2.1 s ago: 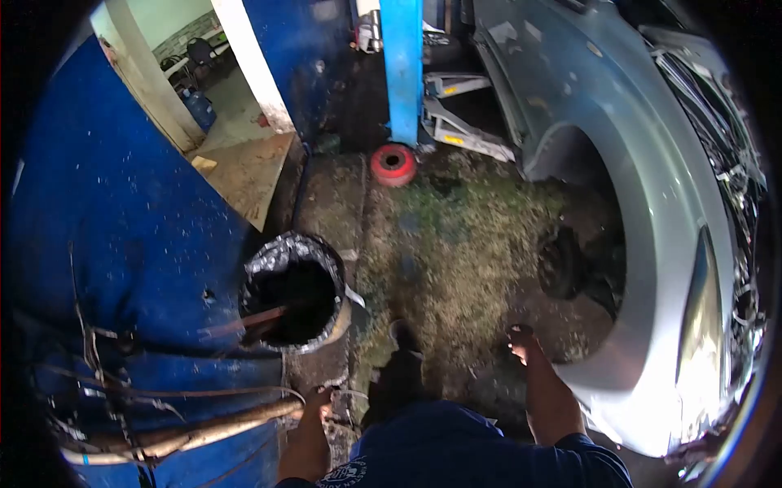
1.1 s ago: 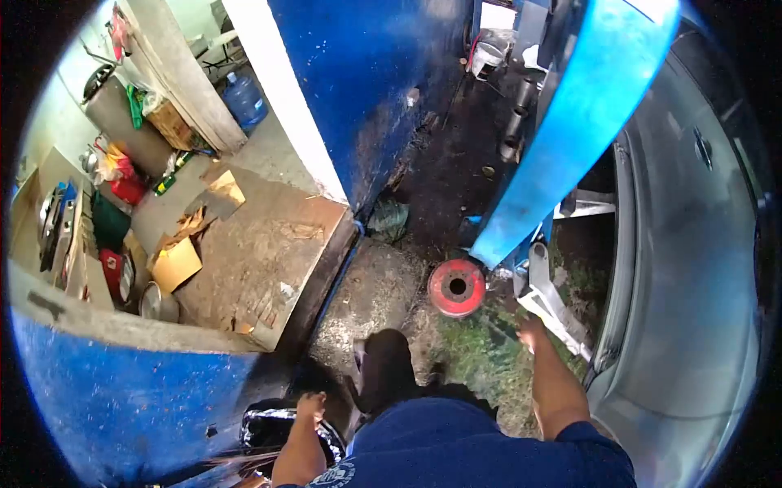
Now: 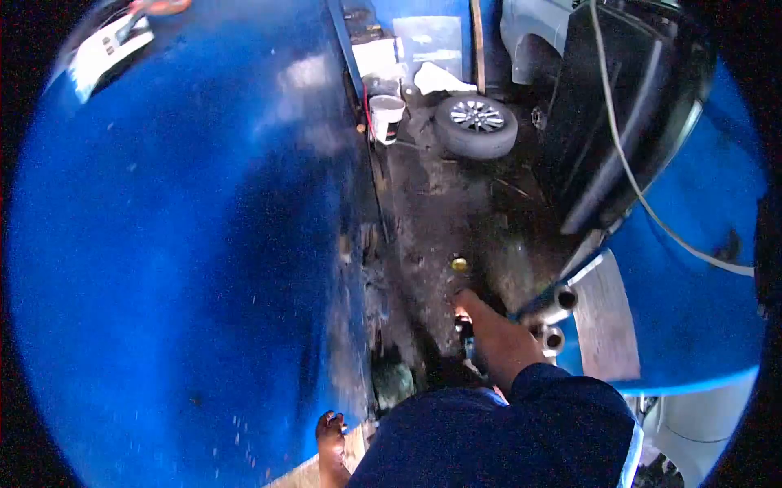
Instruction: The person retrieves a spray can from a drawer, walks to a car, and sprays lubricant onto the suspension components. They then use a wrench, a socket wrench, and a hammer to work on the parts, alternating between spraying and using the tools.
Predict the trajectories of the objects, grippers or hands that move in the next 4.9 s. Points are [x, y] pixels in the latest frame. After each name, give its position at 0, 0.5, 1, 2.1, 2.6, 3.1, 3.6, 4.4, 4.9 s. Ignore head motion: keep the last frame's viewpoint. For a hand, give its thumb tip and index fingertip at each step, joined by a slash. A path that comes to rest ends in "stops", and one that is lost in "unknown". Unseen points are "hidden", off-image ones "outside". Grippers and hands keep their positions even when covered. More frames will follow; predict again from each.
left hand: [340, 413]/[335, 407] [337, 263]/[335, 265] [352, 180]/[350, 185] [367, 66]/[363, 67] [397, 40]/[393, 34] [396, 45]/[390, 43] stops
right hand: [449, 293]/[447, 296] [433, 190]/[431, 193] [481, 199]/[482, 202] [458, 114]/[456, 119] [425, 79]/[425, 82] [394, 46]/[394, 49] [399, 51]/[400, 51] [410, 41]/[411, 44] [404, 44]/[403, 42]

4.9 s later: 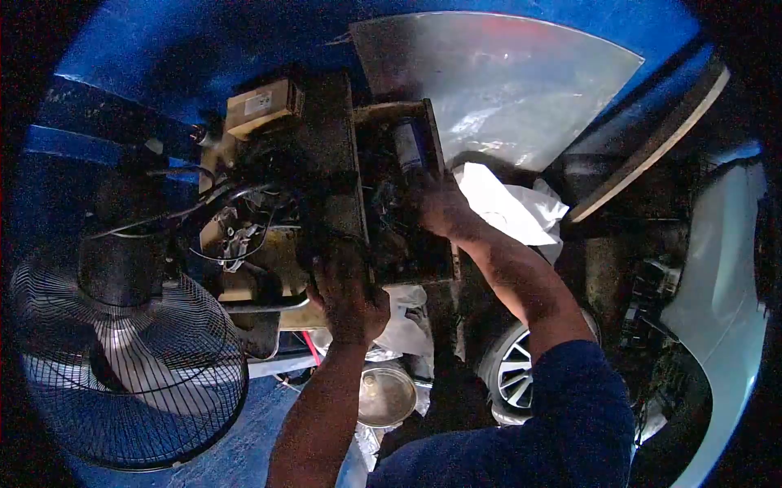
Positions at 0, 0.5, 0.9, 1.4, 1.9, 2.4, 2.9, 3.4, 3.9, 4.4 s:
blue and white spray can: [413, 159] [410, 149] [409, 146] [405, 141] [414, 322] [416, 320] [420, 311] [435, 331] outside outside
wooden drawer: [403, 195] [403, 195] [403, 195] [403, 195] [403, 195] [403, 192] [376, 204] hidden hidden hidden
left hand: [374, 290]/[357, 254] [375, 288]/[354, 253] [376, 290]/[356, 253] [377, 284]/[352, 249] [388, 291]/[353, 254] [393, 298]/[359, 261] [392, 303]/[356, 259] [406, 376]/[352, 336] outside outside
right hand: [415, 201]/[410, 174] [402, 189]/[407, 168] [392, 183]/[396, 161] [399, 164]/[406, 150] [462, 352]/[434, 295] [443, 198]/[432, 200] [390, 219]/[385, 217] [443, 371]/[444, 356] [419, 459]/[402, 448] outside

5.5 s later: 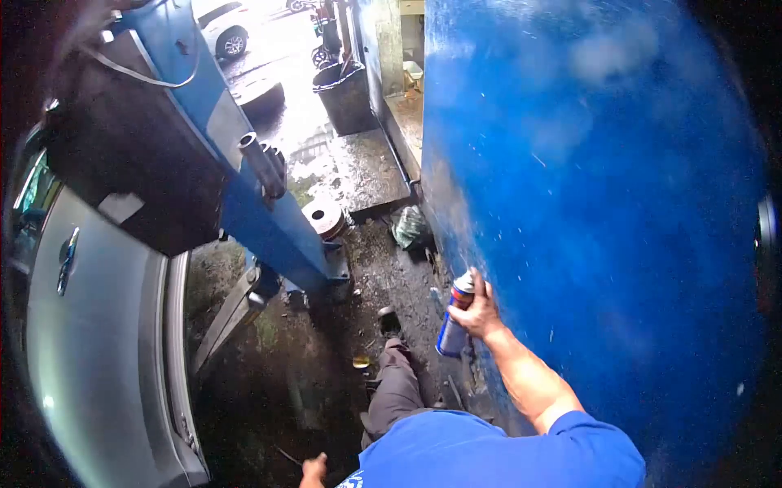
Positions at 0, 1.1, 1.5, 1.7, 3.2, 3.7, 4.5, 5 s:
blue and white spray can: [457, 316] [373, 78] [368, 41] [362, 41] [294, 39] [304, 36] [270, 37] [252, 47]
left hand: [329, 452]/[322, 456] [294, 178]/[295, 187] [273, 114]/[274, 121] [269, 127]/[269, 133] [245, 85]/[245, 89] [253, 65]/[251, 70] [241, 59]/[240, 64] [226, 65]/[226, 69]
right hand: [453, 307]/[479, 265] [372, 72]/[386, 60] [369, 37]/[379, 26] [364, 37]/[376, 27] [296, 37]/[301, 28] [303, 35]/[308, 29] [266, 38]/[267, 35] [248, 49]/[248, 46]

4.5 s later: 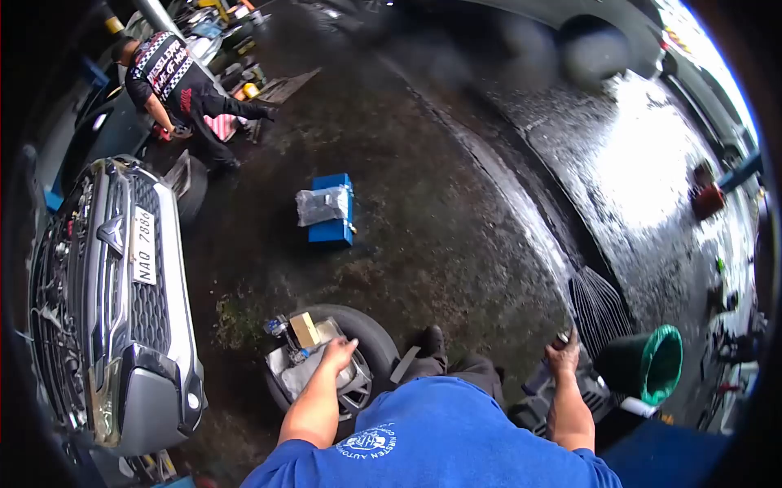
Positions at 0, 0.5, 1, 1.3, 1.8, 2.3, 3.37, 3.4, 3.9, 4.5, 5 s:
blue and white spray can: [546, 367] [547, 220] [450, 60] [443, 62] [383, 18] [341, 8] [290, 0] [290, 1] outside outside [263, 8]
left hand: [357, 341]/[345, 338] [370, 226]/[358, 238] [355, 154]/[349, 169] [318, 86]/[312, 97] [306, 55]/[302, 64] [281, 48]/[281, 54] [261, 36]/[261, 39] [261, 35]/[260, 38] [249, 20]/[247, 24] [246, 21]/[247, 24] [218, 24]/[221, 27]
right hand: [549, 343]/[576, 321] [539, 203]/[556, 183] [442, 51]/[448, 36] [434, 57]/[434, 56] [378, 15]/[378, 10] [338, 7]/[339, 0] [287, 1]/outside [288, 1]/outside outside outside [261, 10]/[259, 10]

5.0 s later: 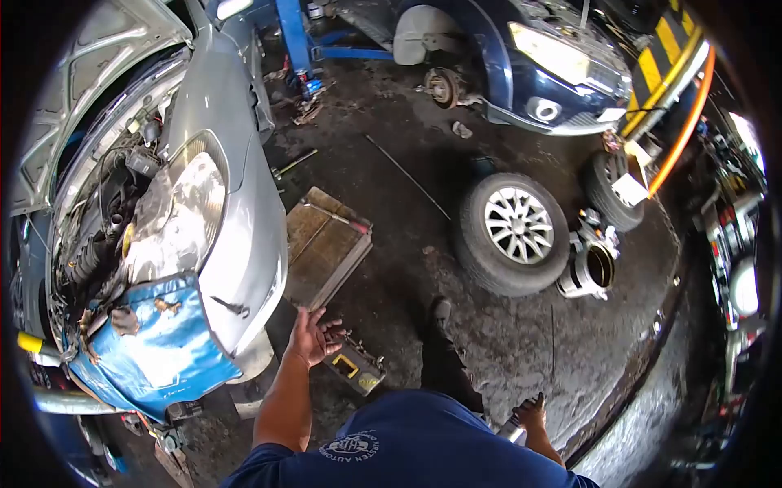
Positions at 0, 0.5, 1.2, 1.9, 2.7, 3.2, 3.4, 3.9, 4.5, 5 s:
blue and white spray can: [517, 425] [497, 168] [329, 74] [300, 92] [304, 108] [269, 138] [263, 151] [262, 157] [251, 162] [246, 165]
left hand: [307, 307]/[328, 309] [349, 277]/[346, 284] [360, 143]/[358, 150] [361, 97]/[362, 102] [363, 103]/[361, 105] [312, 186]/[308, 198] [313, 195]/[310, 207] [314, 201]/[314, 212] stops
right hand: [511, 413]/[533, 389] [481, 157]/[486, 133] [325, 80]/[309, 71] [299, 98]/[278, 102] [302, 114]/[279, 116] [263, 143]/[246, 138] [254, 154]/[240, 145] [252, 159]/[241, 147] [240, 165]/[230, 153] [235, 169]/[225, 157]

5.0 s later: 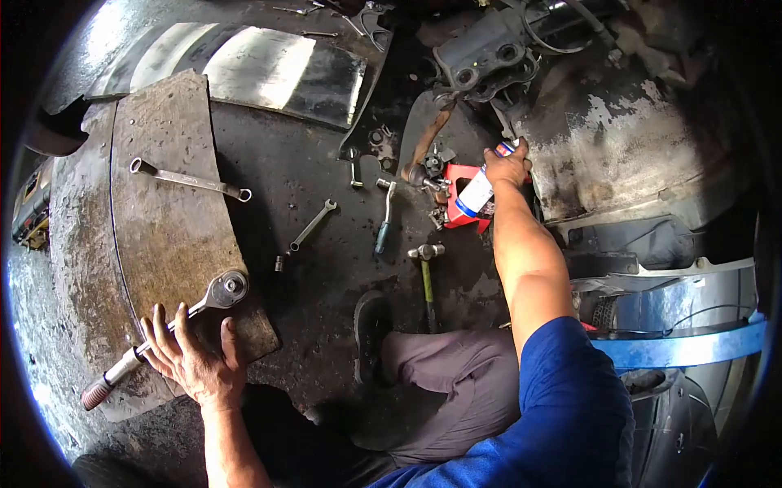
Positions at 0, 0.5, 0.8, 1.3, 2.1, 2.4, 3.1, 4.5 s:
blue and white spray can: [484, 183] [478, 181] [479, 179] [474, 170] stops

